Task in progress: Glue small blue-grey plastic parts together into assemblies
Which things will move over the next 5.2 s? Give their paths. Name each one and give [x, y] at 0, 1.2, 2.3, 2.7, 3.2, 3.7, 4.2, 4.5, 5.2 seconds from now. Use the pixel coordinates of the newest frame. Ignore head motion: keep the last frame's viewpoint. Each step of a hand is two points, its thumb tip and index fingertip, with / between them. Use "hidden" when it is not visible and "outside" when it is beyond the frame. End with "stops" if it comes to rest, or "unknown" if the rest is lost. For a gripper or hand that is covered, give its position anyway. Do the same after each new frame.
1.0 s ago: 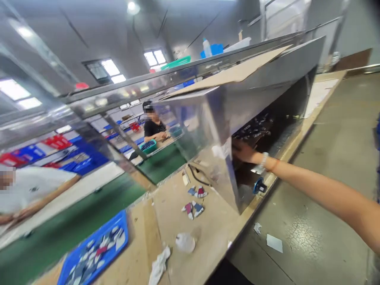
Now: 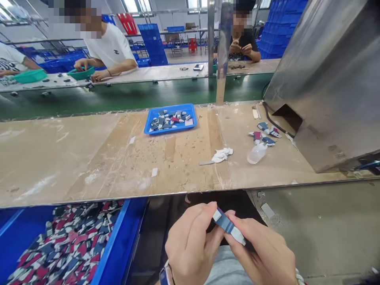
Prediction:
blue-grey plastic part with white ends: [227, 225] [235, 228] [182, 132] [173, 116] hidden hidden hidden hidden hidden
blue-grey and maroon plastic part with white ends: [268, 142] [268, 142] [268, 142] [268, 142] [263, 137] [302, 172] [253, 205] [251, 200] [243, 217]
left hand: [221, 216]/[217, 208] [220, 213]/[227, 209] unknown
right hand: [229, 236]/[227, 221] [238, 234]/[231, 218] unknown

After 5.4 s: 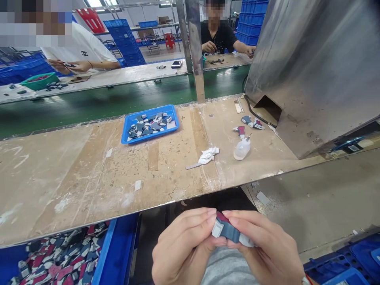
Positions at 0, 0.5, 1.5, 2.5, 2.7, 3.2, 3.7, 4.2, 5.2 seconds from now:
blue-grey and maroon plastic part with white ends: [229, 230] [227, 224] [224, 236] [224, 240] [220, 233] [189, 218] [188, 218] [192, 220] [220, 231]
left hand: [223, 234]/[220, 226] [217, 231]/[216, 218] [213, 230]/[219, 222] [216, 235]/[219, 229] [210, 224]/[211, 219] [179, 216]/[175, 211] [179, 215]/[174, 210] [182, 217]/[178, 210] [208, 236]/[207, 230]
right hand: [238, 233]/[229, 226] [225, 232]/[224, 219] [222, 209]/[231, 260] [219, 213]/[232, 265] [228, 206]/[226, 267] [222, 221]/[204, 242] [224, 220]/[207, 234] [224, 232]/[227, 248] [222, 245]/[223, 236]

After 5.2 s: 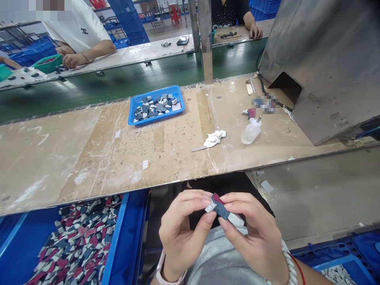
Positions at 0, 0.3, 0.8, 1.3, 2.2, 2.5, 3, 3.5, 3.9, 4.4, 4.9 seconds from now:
blue-grey and maroon plastic part with white ends: [221, 209] [224, 212] [216, 211] [220, 211] [216, 211] [217, 216] [221, 218] [221, 219] [220, 224] [215, 219] [220, 227]
left hand: [210, 212]/[209, 206] [210, 218]/[213, 211] [203, 208]/[204, 200] [204, 215]/[205, 209] [204, 210]/[208, 203] [207, 211]/[210, 205] [211, 213]/[215, 213] [212, 212]/[217, 212] [212, 217]/[217, 217] [202, 221]/[208, 206] [217, 230]/[214, 215]
right hand: [223, 221]/[224, 212] [225, 224]/[232, 211] [217, 234]/[224, 217] [227, 224]/[232, 208] [219, 217]/[224, 249] [221, 208]/[226, 249] [227, 212]/[233, 252] [228, 214]/[229, 249] [228, 218]/[225, 255] [223, 213]/[230, 253] [228, 220]/[232, 261]

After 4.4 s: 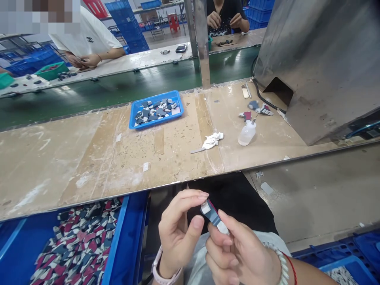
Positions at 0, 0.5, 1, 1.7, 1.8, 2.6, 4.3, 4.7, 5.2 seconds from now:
blue-grey and maroon plastic part with white ends: [213, 215] [218, 223] [217, 222] [207, 204] [209, 200] [224, 232] [194, 137] [224, 119] [225, 118]
blue-grey and maroon plastic part with white ends: [246, 116] [246, 116] [246, 116] [246, 116] [246, 116] [246, 116] [246, 116] [242, 114] [272, 134]
left hand: [201, 218]/[206, 203] [216, 225]/[212, 212] [214, 223]/[213, 208] [201, 205]/[200, 199] [199, 203]/[200, 198] [218, 230]/[220, 222] [200, 126]/[203, 129] [230, 114]/[226, 114] [245, 123]/[249, 105]
right hand: [221, 209]/[228, 249] [225, 215]/[230, 256] [224, 214]/[230, 256] [216, 216]/[211, 204] [216, 215]/[212, 206] [229, 253]/[231, 206] [256, 125]/[253, 130] [239, 118]/[248, 122] [280, 134]/[278, 154]

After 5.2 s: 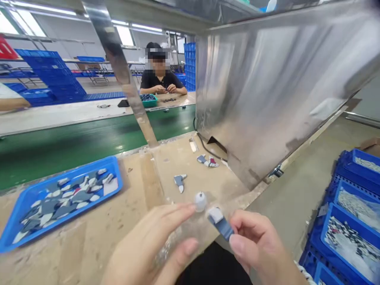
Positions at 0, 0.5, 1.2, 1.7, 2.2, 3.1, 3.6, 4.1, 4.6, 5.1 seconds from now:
translucent needle-tip glue bottle: [200, 202] [200, 202] [200, 202] [210, 208] [207, 215] [185, 246] [187, 247] [198, 232] [199, 229] [201, 227]
blue-grey and maroon plastic part with white ends: [221, 224] outside [158, 268] [157, 263] [162, 269] [164, 267] [164, 267] [164, 267] [171, 264] [170, 264]
left hand: [189, 243]/[190, 214] outside [157, 277]/[161, 262] [153, 275]/[152, 269] outside/[159, 278] outside/[160, 277] outside/[162, 279] outside/[164, 281] [168, 279]/[168, 270] [164, 277]/[166, 277]
right hand: [226, 240]/[233, 250] outside [218, 218]/[230, 202] [203, 222]/[204, 206] [208, 222]/[204, 206] [183, 264]/[183, 244] [189, 259]/[187, 243] [208, 228]/[198, 225] [205, 224]/[195, 222] [203, 222]/[197, 226]

